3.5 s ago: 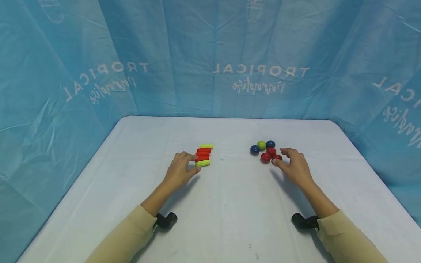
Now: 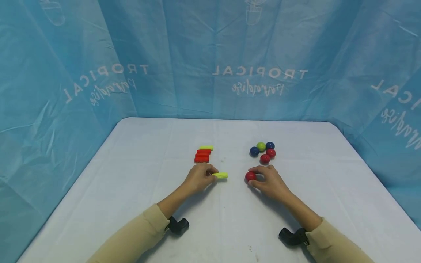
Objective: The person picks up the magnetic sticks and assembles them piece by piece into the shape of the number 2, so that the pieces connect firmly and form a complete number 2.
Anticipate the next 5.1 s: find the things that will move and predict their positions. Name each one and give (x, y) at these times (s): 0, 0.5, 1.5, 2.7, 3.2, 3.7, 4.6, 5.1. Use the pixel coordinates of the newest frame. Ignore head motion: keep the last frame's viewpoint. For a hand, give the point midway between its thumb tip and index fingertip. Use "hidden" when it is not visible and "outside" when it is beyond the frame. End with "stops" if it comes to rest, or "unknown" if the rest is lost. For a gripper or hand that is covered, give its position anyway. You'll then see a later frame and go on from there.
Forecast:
yellow magnetic stick: (220, 175) (225, 177) (228, 179) (239, 180) (242, 182) (243, 183) stops
red magnetic ball: (250, 178) (244, 179) (241, 180) (252, 181) (255, 182) (256, 183) stops
left hand: (212, 175) (217, 177) (221, 179) (231, 180) (229, 158) (238, 149) (248, 148) (250, 150)
right hand: (245, 177) (238, 178) (235, 179) (239, 182) (242, 182) (244, 183) stops

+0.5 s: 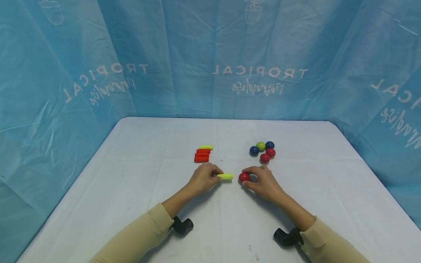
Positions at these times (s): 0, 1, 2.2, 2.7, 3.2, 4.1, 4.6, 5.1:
yellow magnetic stick: (225, 177) (228, 179) (239, 180) (241, 182) (243, 182) stops
red magnetic ball: (244, 178) (241, 180) (252, 181) (255, 182) (256, 183) (259, 183) stops
blue magnetic ball: (254, 150) (254, 150) (254, 150) (254, 150) (254, 150) (254, 151) (254, 151) (244, 151)
left hand: (217, 176) (220, 178) (231, 179) (229, 157) (238, 149) (248, 148) (249, 149) (240, 151)
right hand: (238, 178) (235, 179) (239, 182) (242, 182) (243, 183) stops

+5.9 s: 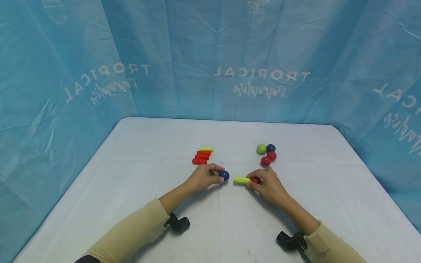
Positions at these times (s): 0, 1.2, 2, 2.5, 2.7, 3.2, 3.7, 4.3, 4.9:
yellow magnetic stick: (242, 180) (230, 184) (218, 186) stops
red magnetic ball: (255, 181) (244, 184) (230, 186) stops
blue magnetic ball: (224, 176) (218, 183) (206, 186) stops
yellow magnetic stick: (207, 149) (207, 149) (207, 149) (207, 149) (207, 149) (207, 149) (205, 148) (213, 150) (246, 173)
left hand: (220, 175) (213, 182) (202, 185) stops
right hand: (243, 182) (232, 185) (222, 175) (218, 149) (215, 146) (205, 145) (205, 148) (212, 149) (245, 175)

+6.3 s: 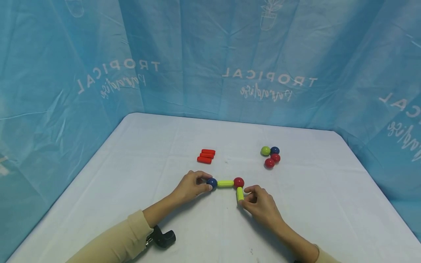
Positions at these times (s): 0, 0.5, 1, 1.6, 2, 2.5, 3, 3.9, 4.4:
red magnetic ball: (269, 163) (269, 163) (269, 163) (270, 163) (271, 163) (267, 171) (253, 206) (241, 211) (240, 210)
right hand: (238, 197) (243, 189) (263, 164) (265, 161) (265, 162) (263, 170) (248, 205) (236, 210) (237, 208)

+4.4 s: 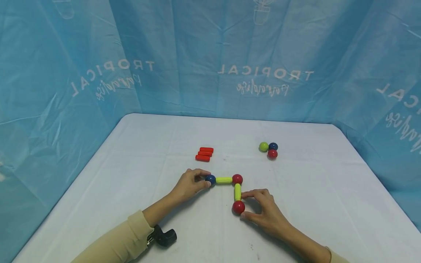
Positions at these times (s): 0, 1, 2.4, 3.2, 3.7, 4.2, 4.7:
yellow magnetic stick: (224, 180) (229, 175) (230, 171) stops
red magnetic ball: (237, 180) (242, 174) stops
blue magnetic ball: (210, 180) (215, 174) (217, 171) stops
yellow magnetic stick: (237, 192) (242, 186) (242, 186) (242, 183) stops
red magnetic ball: (239, 207) (243, 200) (243, 200) (243, 197) stops
red magnetic stick: (203, 158) (203, 158) (202, 159) (211, 177) (225, 194) (228, 194) (230, 194)
left hand: (206, 179) (211, 174) (197, 158) (204, 177) (219, 192) (222, 193) (224, 193)
right hand: (236, 205) (236, 195) (237, 194) (236, 192) (236, 190) (235, 191) (229, 194)

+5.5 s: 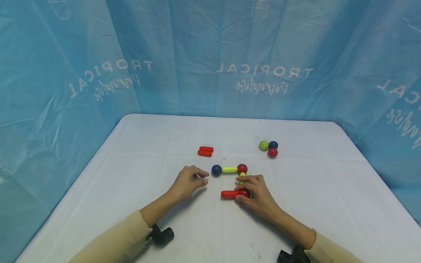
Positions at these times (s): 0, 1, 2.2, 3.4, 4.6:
yellow magnetic stick: (243, 180) (258, 186) (273, 188) (258, 180) (257, 180)
red magnetic ball: (244, 194) (260, 202) (274, 204) (259, 194) (258, 194)
red magnetic stick: (230, 194) (245, 201) (258, 203) (244, 194) (243, 194)
green magnetic ball: (264, 145) (264, 145) (254, 141) (227, 189) (230, 192)
left hand: (203, 178) (241, 143) (248, 140) (222, 189) (225, 192)
right hand: (230, 194) (245, 200) (258, 203) (244, 194) (243, 194)

